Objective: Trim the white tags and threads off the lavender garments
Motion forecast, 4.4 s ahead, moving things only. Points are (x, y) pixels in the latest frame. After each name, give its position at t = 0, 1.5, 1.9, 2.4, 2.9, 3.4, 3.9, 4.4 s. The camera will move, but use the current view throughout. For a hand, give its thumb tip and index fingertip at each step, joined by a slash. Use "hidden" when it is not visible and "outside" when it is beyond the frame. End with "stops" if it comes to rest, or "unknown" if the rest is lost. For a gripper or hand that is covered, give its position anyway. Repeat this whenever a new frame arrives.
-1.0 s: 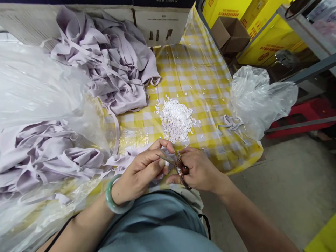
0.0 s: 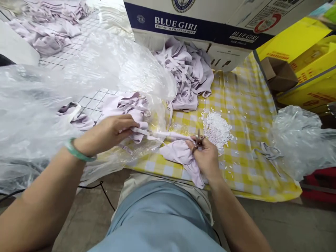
metal scissors with copper handles: (199, 141) (190, 146) (208, 155) (206, 151) (206, 151) (206, 151) (223, 149) (206, 152)
lavender garment with straps: (181, 155) (194, 156) (200, 157) (202, 157) (204, 157) (204, 157) (204, 155) (187, 164)
left hand: (135, 130)/(141, 130) (193, 128)/(193, 140) (206, 134)/(206, 144) (205, 135)/(207, 144) (207, 138)/(209, 147) (209, 137)/(210, 146) (216, 136)/(216, 146) (198, 140)/(197, 148)
right hand: (185, 142)/(187, 140) (177, 147)/(177, 149) (196, 157)/(205, 159) (194, 156)/(207, 161) (195, 156)/(207, 162) (196, 155)/(210, 163) (208, 147)/(207, 146) (192, 150)/(191, 146)

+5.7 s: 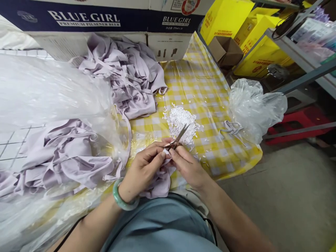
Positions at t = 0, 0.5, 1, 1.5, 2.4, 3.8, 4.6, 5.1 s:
metal scissors with copper handles: (175, 143) (173, 136) (172, 134) (164, 131) (180, 143) (173, 169) (176, 165) (177, 165)
lavender garment with straps: (160, 179) (161, 178) (165, 179) (165, 178) (155, 173) (156, 175) (163, 177) (165, 176)
left hand: (170, 153)/(171, 163) (165, 151)/(170, 156) (172, 155)/(177, 161) (169, 155)/(174, 159) (153, 145)/(159, 154) (156, 150)/(161, 163) (166, 163)/(169, 173) (170, 162)/(173, 173)
right hand: (169, 149)/(163, 144) (171, 138)/(162, 135) (174, 135)/(164, 136) (166, 140)/(164, 131) (166, 153)/(174, 150) (156, 172)/(164, 161) (163, 182)/(183, 173) (166, 179)/(187, 173)

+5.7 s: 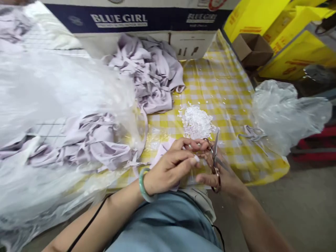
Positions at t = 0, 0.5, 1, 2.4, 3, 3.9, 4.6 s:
metal scissors with copper handles: (214, 156) (206, 154) (246, 175) (159, 45) (140, 154) (175, 159) (176, 154)
lavender garment with straps: (165, 157) (166, 169) (181, 172) (130, 59) hidden hidden hidden
lavender garment with straps: hidden hidden hidden hidden (100, 144) (66, 164) (93, 157)
left hand: (196, 161)/(202, 170) (127, 169)/(137, 161) (115, 160)/(121, 160) unknown
right hand: (191, 174)/(195, 152) (193, 156)/(202, 152) (209, 171)/(225, 165) (140, 51)/(151, 47) (122, 162)/(132, 147) (149, 166)/(148, 150) (160, 155)/(159, 157)

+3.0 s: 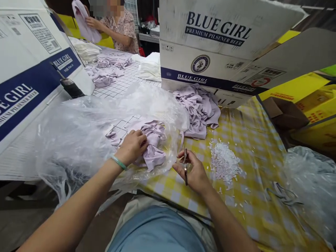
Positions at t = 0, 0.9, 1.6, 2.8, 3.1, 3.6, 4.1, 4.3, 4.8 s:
metal scissors with copper handles: (185, 165) (224, 176) (212, 177) (220, 191) (219, 191) (223, 197) (244, 200) (248, 189) (236, 200)
lavender garment with straps: (151, 146) (164, 149) (168, 152) (173, 156) (173, 156) (175, 156) (165, 159) (163, 159) (165, 157)
left hand: (148, 142)/(147, 144) (216, 172)/(220, 176) (217, 169)/(219, 181) (219, 179)/(220, 190) (219, 180)/(221, 191) (227, 183)/(226, 195) (244, 209)/(244, 208) (207, 187)/(212, 175) (164, 163)/(162, 160)
right hand: (173, 165)/(179, 157) (203, 174)/(204, 162) (201, 172)/(196, 173) (207, 193)/(223, 205) (208, 192)/(223, 206) (214, 194)/(227, 212) (223, 195)/(222, 191) (225, 182)/(228, 186) (219, 194)/(223, 193)

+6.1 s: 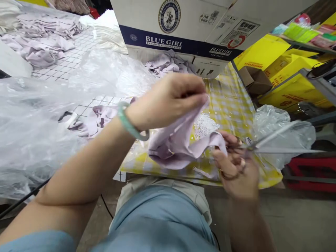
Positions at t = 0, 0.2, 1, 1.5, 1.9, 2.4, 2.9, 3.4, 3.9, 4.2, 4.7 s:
metal scissors with copper handles: (249, 148) (216, 137) (166, 159) (184, 135) (177, 128) (182, 147) (193, 159) (193, 160) (193, 160) (193, 160) (196, 164)
lavender garment with straps: (176, 145) (176, 153) (175, 147) (170, 155) (173, 154) (174, 144) (182, 153) (175, 142) (177, 142) stops
left hand: (202, 95)/(201, 105) (184, 118)/(187, 116) (153, 156)/(156, 160) (163, 155)/(163, 164) (169, 140)/(174, 147) (162, 120)/(169, 128) (186, 137)/(189, 147) (190, 146)/(192, 155) (192, 149)/(194, 156) (192, 150)/(194, 159) (194, 152)/(196, 160)
right hand: (205, 143)/(211, 129) (194, 137)/(198, 129) (164, 163)/(161, 157) (171, 144)/(173, 145) (165, 132)/(165, 135) (166, 147)/(171, 140) (180, 159)/(185, 158) (181, 166)/(196, 170) (181, 168)/(195, 172) (181, 168)/(197, 174) (185, 167)/(198, 176)

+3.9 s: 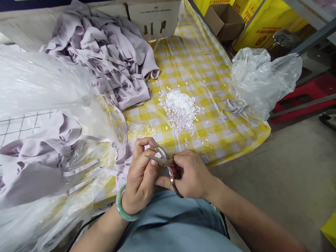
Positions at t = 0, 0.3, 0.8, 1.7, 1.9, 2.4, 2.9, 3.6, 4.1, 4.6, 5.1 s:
metal scissors with copper handles: (170, 162) (169, 163) (174, 165) (204, 157) (169, 155) (174, 176) outside (160, 137) (156, 146) (174, 139) (169, 152)
lavender garment with straps: (125, 162) (127, 162) (130, 162) (136, 157) (114, 183) (134, 213) outside hidden hidden hidden hidden
lavender garment with straps: hidden hidden hidden hidden (30, 167) (30, 167) (30, 167) (30, 167) (31, 165) (134, 160) (141, 164)
left hand: (155, 158)/(164, 164) (156, 159)/(164, 167) (161, 158)/(168, 167) (151, 176)/(158, 189) (55, 216)/(66, 222) (140, 195)/(137, 166) outside (103, 171)/(103, 158) (61, 208)/(86, 195) (27, 195)/(44, 183) (114, 194)/(127, 189)
right hand: (153, 183)/(175, 177) (154, 183)/(178, 178) (160, 179)/(180, 178) (185, 166)/(191, 162) (158, 163)/(161, 156) (140, 212)/(164, 193) outside (149, 147)/(157, 137) (130, 163)/(139, 149) (160, 150)/(171, 139) (153, 160)/(163, 152)

